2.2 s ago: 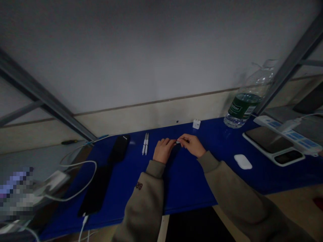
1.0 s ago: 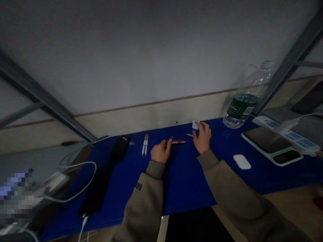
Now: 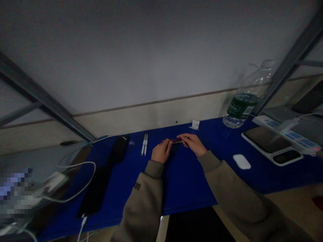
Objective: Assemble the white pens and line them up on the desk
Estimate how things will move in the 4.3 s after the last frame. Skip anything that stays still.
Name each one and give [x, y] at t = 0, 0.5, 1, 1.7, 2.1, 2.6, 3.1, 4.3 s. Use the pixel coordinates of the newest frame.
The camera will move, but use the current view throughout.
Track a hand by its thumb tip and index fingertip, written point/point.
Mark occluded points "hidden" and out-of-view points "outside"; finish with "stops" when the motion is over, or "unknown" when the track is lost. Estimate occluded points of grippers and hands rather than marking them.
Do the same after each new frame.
left hand: [172, 143]/[173, 143] [171, 142]/[172, 145] [167, 139]/[171, 147] [170, 141]/[170, 146] stops
right hand: [181, 136]/[177, 138] [187, 130]/[177, 139] stops

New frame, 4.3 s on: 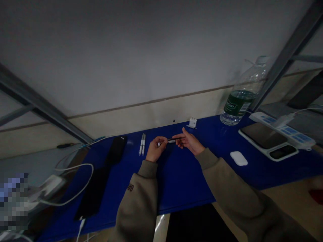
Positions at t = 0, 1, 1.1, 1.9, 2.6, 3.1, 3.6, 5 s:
right hand: [184, 129]/[174, 138] [183, 129]/[173, 139] [183, 129]/[173, 139] [183, 129]/[173, 139] [182, 130]/[173, 139] [182, 130]/[173, 139] [181, 130]/[173, 139] [182, 135]/[177, 134]

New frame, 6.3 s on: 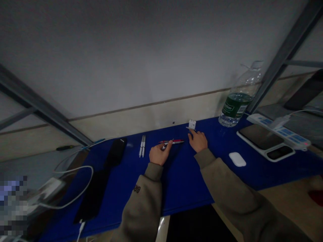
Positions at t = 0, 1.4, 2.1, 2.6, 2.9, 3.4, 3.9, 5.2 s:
white pen body: [165, 146] [162, 145] [165, 147] [170, 144] [172, 145] stops
short white pen barrel section: [191, 130] [176, 138] [177, 139] [175, 142] [176, 143] hidden hidden hidden
left hand: [171, 143]/[168, 148] [167, 142]/[163, 150] [171, 145]/[165, 152] [172, 147]/[170, 145] [174, 148]/[173, 144] [175, 148]/[175, 144] [173, 147]/[172, 146] [175, 147]/[176, 145]
right hand: [190, 134]/[191, 129] [179, 140]/[180, 139] [180, 138]/[179, 136] [175, 143]/[176, 141] [176, 141]/[179, 147] [175, 142]/[179, 148] [175, 144]/[175, 145] [175, 143]/[178, 148]

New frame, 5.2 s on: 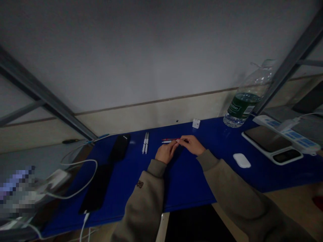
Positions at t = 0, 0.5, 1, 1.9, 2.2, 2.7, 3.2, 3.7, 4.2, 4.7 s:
white pen body: [176, 142] [170, 137] [185, 137] [192, 137] [192, 136] [192, 136] [191, 137] [192, 137] stops
left hand: [178, 145]/[179, 143] [166, 136]/[167, 134] [180, 144]/[181, 149] [173, 140]/[174, 145] [174, 141]/[173, 147] [175, 143]/[172, 148] [177, 146]/[173, 151] stops
right hand: [178, 141]/[181, 146] [178, 140]/[175, 135] [194, 125]/[188, 130] [204, 125]/[198, 135] [204, 125]/[200, 134] [204, 125]/[201, 135] [203, 125]/[201, 135] [204, 125]/[201, 135] [206, 124]/[202, 135] [208, 125]/[202, 135]

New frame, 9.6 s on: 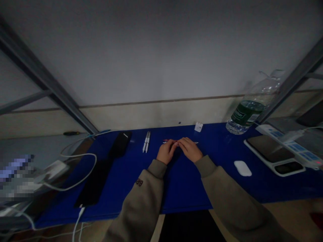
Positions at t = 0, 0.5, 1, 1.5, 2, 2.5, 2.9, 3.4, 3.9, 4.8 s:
white pen body: [192, 138] [182, 139] [171, 134] [157, 138] [157, 138] [153, 139] [151, 138] [150, 141] stops
left hand: [178, 144]/[179, 144] [173, 141]/[173, 141] [168, 142]/[168, 140] [157, 142]/[154, 144] [157, 143]/[155, 142] [155, 143]/[151, 146] [153, 143]/[148, 145] [169, 143]/[167, 141] [175, 149]/[174, 147] [175, 146]/[174, 146]
right hand: [178, 144]/[176, 146] [188, 135]/[188, 136] [185, 135]/[183, 135] [187, 133]/[183, 138] [186, 135]/[183, 140] [186, 135]/[183, 141] [186, 135]/[184, 141] [181, 144]/[180, 142] [180, 149]/[180, 147] [179, 146]/[176, 148]

